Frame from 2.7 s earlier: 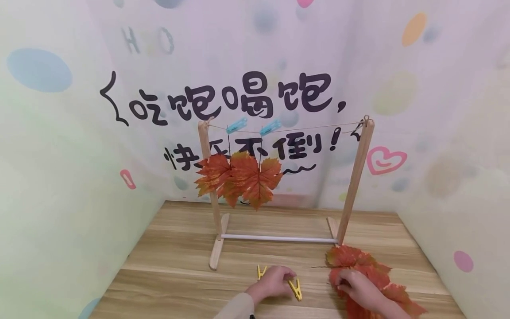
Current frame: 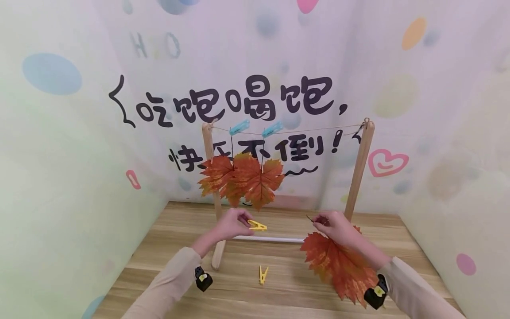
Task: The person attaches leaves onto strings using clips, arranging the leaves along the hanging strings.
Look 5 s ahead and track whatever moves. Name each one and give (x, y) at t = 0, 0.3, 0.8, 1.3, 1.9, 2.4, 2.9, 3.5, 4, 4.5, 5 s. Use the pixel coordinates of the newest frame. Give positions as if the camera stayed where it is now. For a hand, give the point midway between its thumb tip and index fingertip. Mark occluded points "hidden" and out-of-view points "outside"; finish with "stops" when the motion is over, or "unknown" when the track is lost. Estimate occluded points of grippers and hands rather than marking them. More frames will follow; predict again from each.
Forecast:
yellow clothespin: (257, 227) (256, 216) (257, 192) (261, 166) (269, 142) (273, 129) (281, 122) (285, 120) (291, 122) stops
red-orange maple leaf: (335, 257) (329, 246) (327, 238) (316, 222) (307, 207) (301, 198) (295, 187) (292, 182) stops
left hand: (253, 228) (250, 216) (253, 191) (254, 166) (261, 140) (265, 128) (274, 120) (279, 116) (286, 118) stops
right hand: (311, 225) (308, 219) (308, 207) (302, 192) (301, 175) (297, 167) (296, 154) (294, 149) stops

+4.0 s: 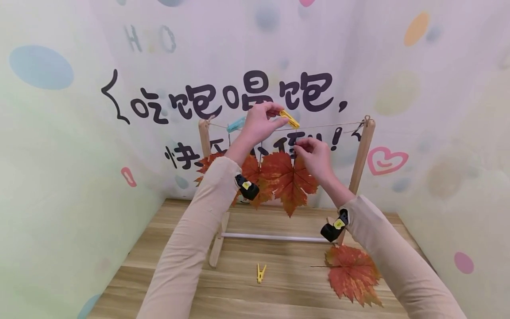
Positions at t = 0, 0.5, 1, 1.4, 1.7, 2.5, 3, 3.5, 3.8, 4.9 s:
left hand: (285, 115) (284, 116) (284, 118) (284, 119) (285, 119) (285, 117) (283, 117) (283, 123) (283, 134) (263, 191)
right hand: (294, 145) (294, 144) (293, 143) (293, 143) (293, 143) (293, 143) (296, 145) (304, 153) (308, 167) (317, 220)

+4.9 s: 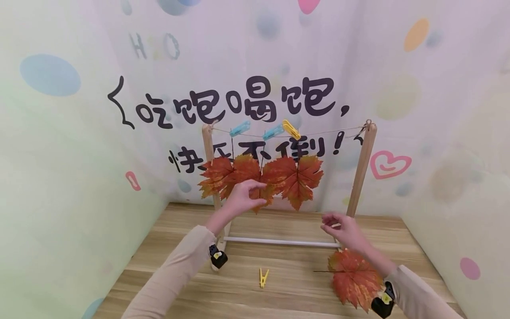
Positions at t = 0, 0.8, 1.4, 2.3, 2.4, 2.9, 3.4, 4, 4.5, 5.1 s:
yellow clothespin: (263, 278) (263, 278) (263, 278) (263, 278) (263, 278) (263, 279) (264, 280) (265, 280) (261, 280) (267, 245)
red-orange maple leaf: (355, 277) (355, 277) (359, 275) (361, 281) (361, 280) (353, 272) (345, 259) (348, 255) (352, 257) (352, 250)
left hand: (266, 194) (263, 232) (263, 247) (257, 261) (256, 263) (260, 271) (263, 272) (264, 274) (261, 273) (266, 244)
right hand: (319, 223) (321, 261) (318, 270) (319, 265) (320, 263) (316, 251) (312, 239) (315, 233) (319, 232) (321, 223)

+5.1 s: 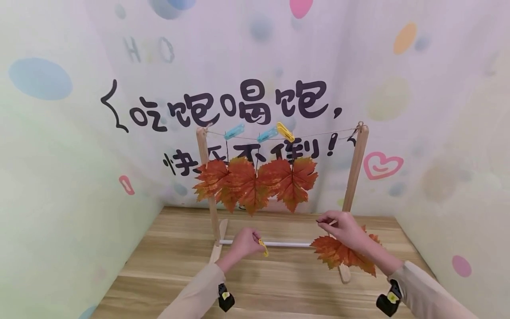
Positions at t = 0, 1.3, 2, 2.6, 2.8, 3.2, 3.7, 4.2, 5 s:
yellow clothespin: (263, 247) (274, 178) (281, 155) (285, 140) (291, 135) (301, 129) (309, 122) (315, 126) (319, 129)
red-orange maple leaf: (346, 250) (336, 229) (338, 217) (337, 197) (333, 193) (328, 188) (325, 185) stops
left hand: (262, 246) (272, 178) (276, 155) (279, 139) (284, 134) (294, 129) (302, 121) (308, 123) (312, 125)
right hand: (316, 224) (314, 197) (321, 179) (329, 156) (328, 150) (326, 144) stops

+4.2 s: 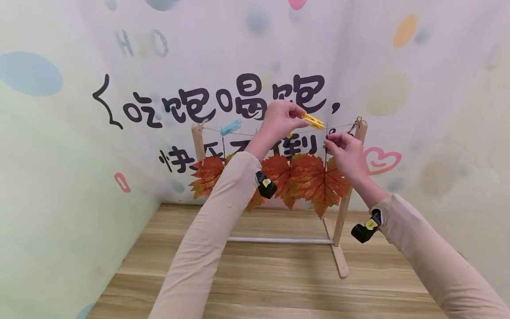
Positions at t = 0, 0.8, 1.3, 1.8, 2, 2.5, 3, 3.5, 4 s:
left hand: (306, 119) (310, 120) (312, 121) (313, 121) (313, 122) (313, 123) (311, 120) (303, 125) (284, 148)
right hand: (324, 139) (324, 139) (323, 139) (325, 140) (324, 140) (325, 141) (327, 141) (332, 151) (338, 171)

